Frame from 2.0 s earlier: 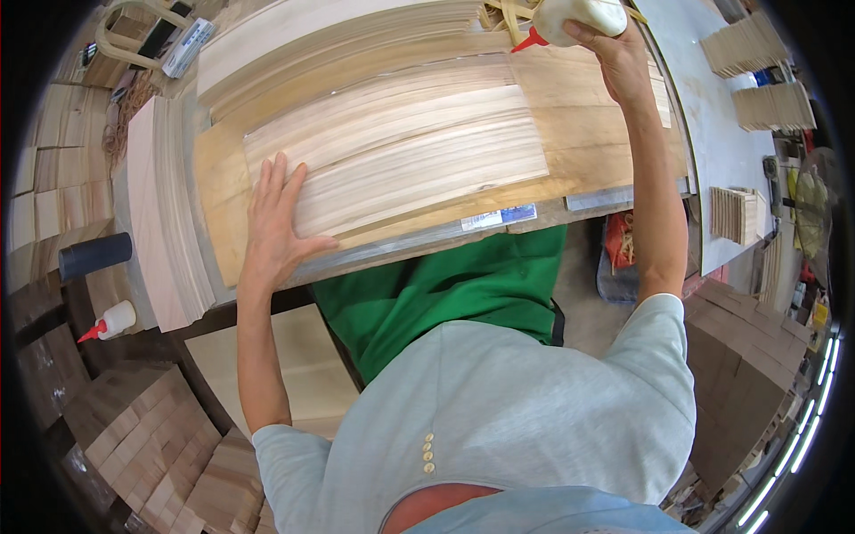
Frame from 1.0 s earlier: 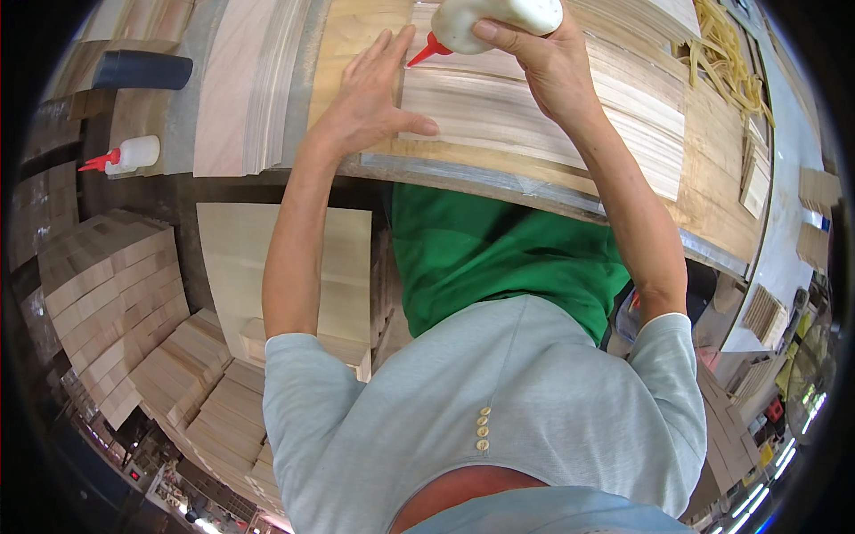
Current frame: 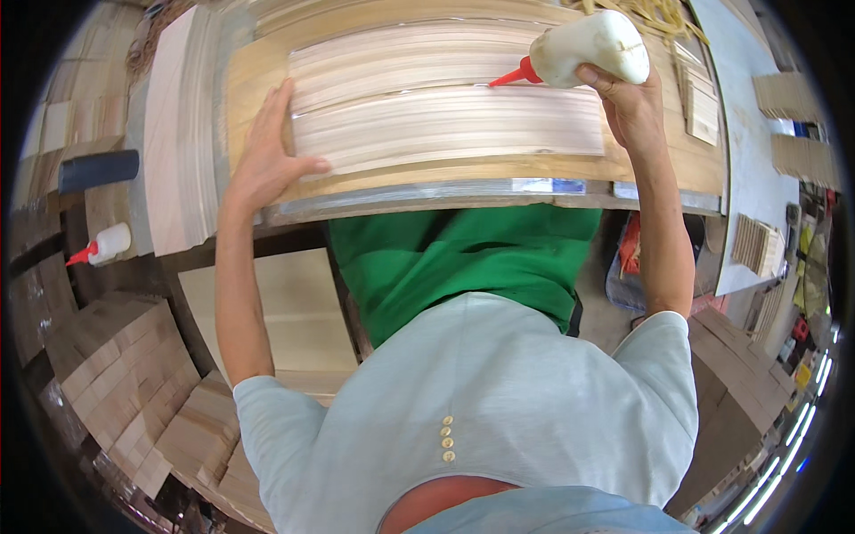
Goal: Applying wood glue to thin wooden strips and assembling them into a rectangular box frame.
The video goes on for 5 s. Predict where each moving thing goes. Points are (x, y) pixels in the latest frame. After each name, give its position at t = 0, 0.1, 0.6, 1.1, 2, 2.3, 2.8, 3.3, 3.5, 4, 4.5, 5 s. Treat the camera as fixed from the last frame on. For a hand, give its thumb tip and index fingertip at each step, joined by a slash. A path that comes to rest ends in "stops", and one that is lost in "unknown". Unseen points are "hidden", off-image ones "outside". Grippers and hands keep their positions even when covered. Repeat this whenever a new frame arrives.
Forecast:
large white glue bottle with red nozzle: (583, 51) (612, 59) (674, 83) (688, 88) (677, 99) (678, 121) (685, 170) (660, 94) (375, 30) (253, 112) (246, 69) (244, 25)
left hand: (322, 164)/(288, 81) (319, 165)/(289, 82) (308, 167)/(290, 79) (426, 160)/(444, 58) (430, 156)/(440, 61) (426, 154)/(440, 60) (433, 154)/(442, 59) (461, 157)/(461, 66) (475, 159)/(465, 70) (480, 157)/(473, 76) (481, 152)/(473, 65) (478, 154)/(471, 65)
right hand: (587, 71)/(593, 32) (613, 78)/(619, 42) (662, 87)/(670, 52) (686, 86)/(686, 73) (672, 96)/(676, 82) (674, 122)/(679, 107) (685, 172)/(690, 154) (670, 103)/(661, 63) (438, 20)/outside (298, 109)/(273, 72) (292, 56)/(272, 22) (283, 7)/outside

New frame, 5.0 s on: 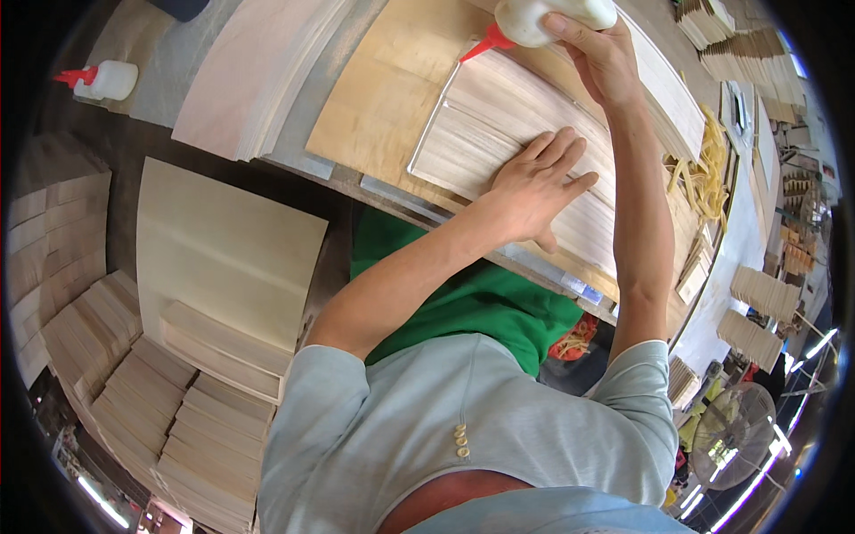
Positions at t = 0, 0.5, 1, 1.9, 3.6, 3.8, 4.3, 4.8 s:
large white glue bottle with red nozzle: (548, 13) (646, 38) (710, 219) (701, 249) stops
thin pinkish plywood sheet: (238, 67) (238, 67) (238, 67) outside (610, 193) (616, 195) (608, 190) (605, 187)
small square wooden end piece: (690, 280) (690, 280) (690, 280) (690, 280) (690, 280) (690, 280) (692, 285) (657, 271)
small square wooden end piece: hidden hidden hidden hidden hidden hidden (693, 277) (646, 259)
left hand: (548, 235)/(594, 172) (545, 238)/(592, 171) (482, 116)/(489, 54) outside (535, 132)/(556, 111) (585, 165)/(601, 155) (588, 169)/(605, 161) (595, 172)/(608, 161)
right hand: (548, 17)/outside (640, 41)/(638, 15) (704, 229)/(714, 206) (668, 234)/(671, 220) (655, 229)/(659, 214) (690, 265)/(703, 260) (693, 297)/(697, 295) (655, 287)/(669, 276)

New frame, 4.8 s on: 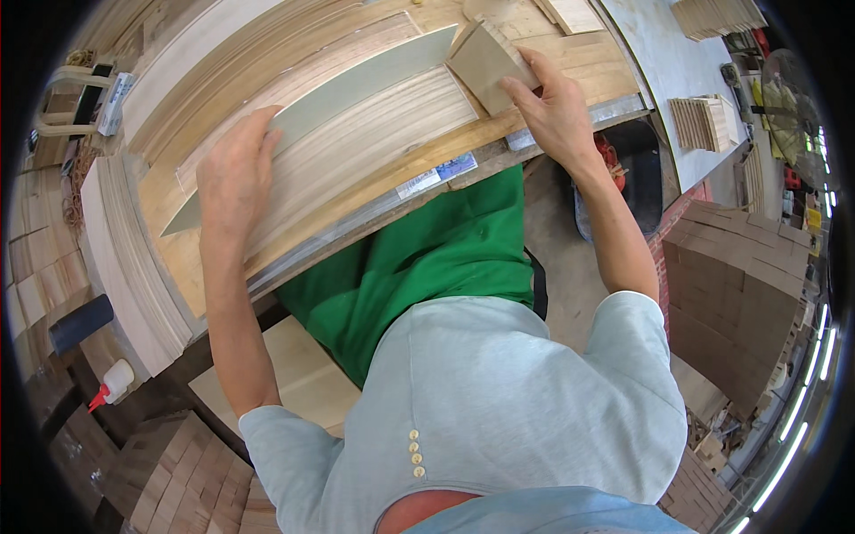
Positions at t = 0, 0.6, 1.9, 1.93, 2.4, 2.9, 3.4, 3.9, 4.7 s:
thin pinkish plywood sheet: (321, 107) (327, 101) (299, 120) stops
small square wooden end piece: (492, 67) (478, 72) (443, 83) (447, 80) (472, 74) (472, 74) (476, 65) stops
small square wooden end piece: (484, 69) (471, 76) (244, 206) (200, 237) (185, 271) (188, 262) stops
long pale wooden panel: (200, 47) (200, 47) (200, 47) (200, 47) (200, 47) (200, 47) (200, 47) (200, 47) (246, 80)
left hand: (274, 131)/(274, 109) (272, 135)/(274, 110) (259, 250)/(208, 232) (221, 273)/(178, 264) (193, 285)/(172, 272) (205, 275)/(175, 259) (168, 207)/(140, 170) (248, 138)/(231, 102) (122, 172)/(131, 101)
right hand: (508, 81)/(516, 51) (477, 96)/(487, 57) (462, 132)/(446, 66) (479, 94)/(466, 45) (488, 37)/(476, 16) (486, 37)/(475, 16) (515, 22)/(503, 2) (575, 51)/(566, 30) (360, 243)/(266, 87)

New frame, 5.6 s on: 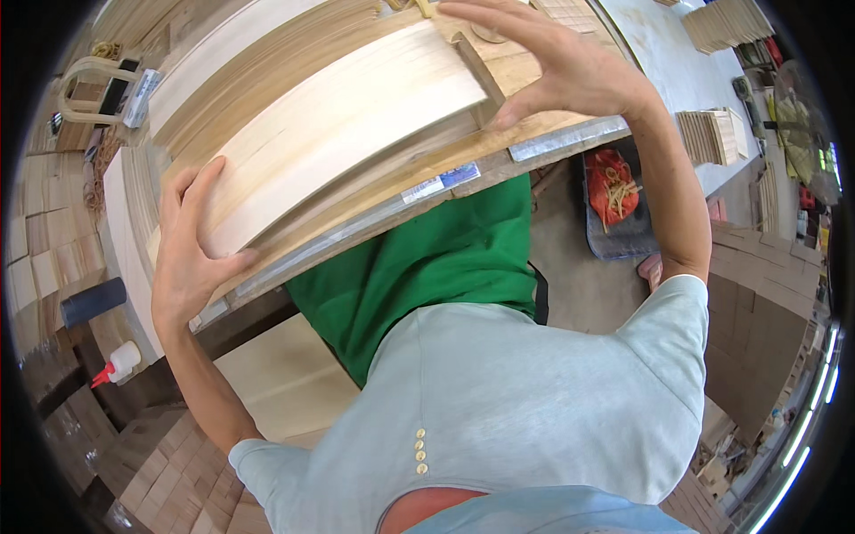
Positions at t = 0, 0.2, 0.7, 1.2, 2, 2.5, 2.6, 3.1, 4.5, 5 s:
long grooved wooden panel with striped grain: (387, 160) (387, 160) hidden hidden hidden hidden hidden (306, 95) (314, 89) (314, 89)
small square wooden end piece: (481, 73) (481, 73) hidden hidden hidden hidden hidden (494, 57) stops
long pale wooden panel: (334, 136) (346, 133) (357, 129) (316, 158) (335, 152) (360, 188) (359, 187) (364, 179) (356, 173) (356, 173)
left hand: (243, 263)/(224, 164) (254, 250)/(237, 158) (272, 239)/(255, 143) (217, 294)/(176, 210) (185, 249)/(209, 232) (208, 287)/(221, 263) (202, 291)/(212, 262) (237, 263)/(179, 197) (213, 325)/(198, 304) (192, 303)/(173, 280)
right hand: (456, 78)/(446, 8) (518, 119)/(471, 18) (506, 122)/(454, 34) (519, 135)/(472, 35) (502, 52)/(490, 70) (514, 93)/(495, 98) (518, 91)/(496, 89) (502, 114)/(477, 22) outside outside

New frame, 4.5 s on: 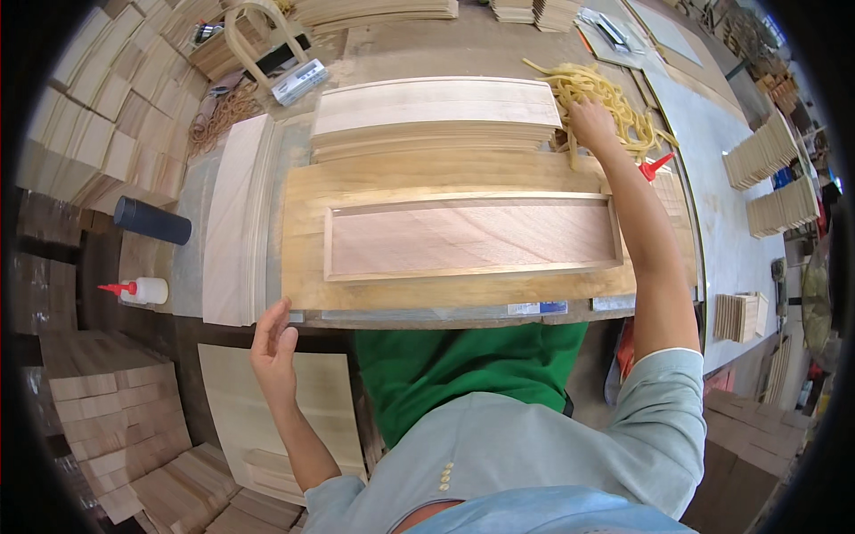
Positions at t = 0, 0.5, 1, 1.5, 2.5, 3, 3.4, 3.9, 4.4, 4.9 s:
long grooved wooden panel with striped grain: (470, 196) (470, 196) (470, 196) (470, 196) (470, 196) (470, 196) (472, 183) (464, 242) (485, 295) (503, 301)
thin pinkish plywood sheet: (473, 235) (473, 235) (473, 235) (473, 235) (473, 235) (473, 235) (479, 230) (480, 244) (480, 259) (485, 260)
small square wooden end piece: (616, 230) (616, 230) (616, 230) (616, 230) (616, 230) (616, 230) (614, 228) (602, 201) (598, 248) (597, 244)
small square wooden end piece: (330, 244) (330, 244) (330, 244) (330, 244) (330, 244) (330, 244) (331, 244) (306, 228) (334, 260) (353, 260)
long pale wooden panel: (474, 274) (474, 274) (474, 274) (474, 274) (474, 274) (474, 274) (477, 268) (459, 184) (472, 220) (476, 214)
yellow rubber band: hidden (590, 95) (555, 228) (493, 291) (467, 273) hidden hidden hidden hidden hidden
left hand: (290, 328)/(283, 302) (297, 303)/(288, 272) (514, 165)/(509, 129) (304, 288)/(301, 245) (318, 196)/(329, 200) (310, 192)/(321, 195) (304, 232)/(325, 230) (276, 245)/(301, 220) (293, 251)/(308, 230) (267, 273)/(279, 246)
right hand: (577, 117)/(577, 113) (616, 26)/(624, 36) (551, 153)/(557, 145) (636, 242)/(630, 218) (620, 184)/(609, 187) (610, 190)/(597, 191) (617, 207)/(598, 223) (641, 219)/(611, 205) (611, 190)/(604, 182) (575, 135)/(576, 136)

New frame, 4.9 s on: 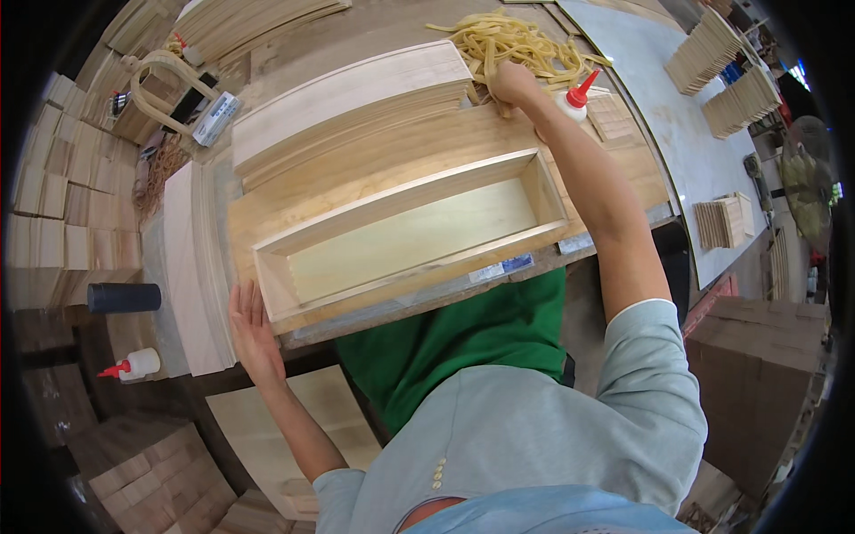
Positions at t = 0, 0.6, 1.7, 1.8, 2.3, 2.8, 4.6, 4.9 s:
yellow rubber band: hidden hidden (495, 86) (497, 85) (484, 106) (406, 289) hidden hidden
left hand: (230, 314)/(236, 284) (233, 310)/(230, 286) (238, 316)/(226, 293) (237, 316)/(225, 292) (305, 281)/(266, 231) (310, 320)/(305, 282) (268, 275)/(248, 242) (300, 318)/(282, 226)
right hand: (498, 82)/(499, 83) (500, 88)/(500, 88) (498, 70)/(502, 70) (498, 67)/(500, 67) (468, 77)/(449, 69) (489, 286)/(465, 258) (545, 170)/(540, 129) (538, 225)/(493, 149)

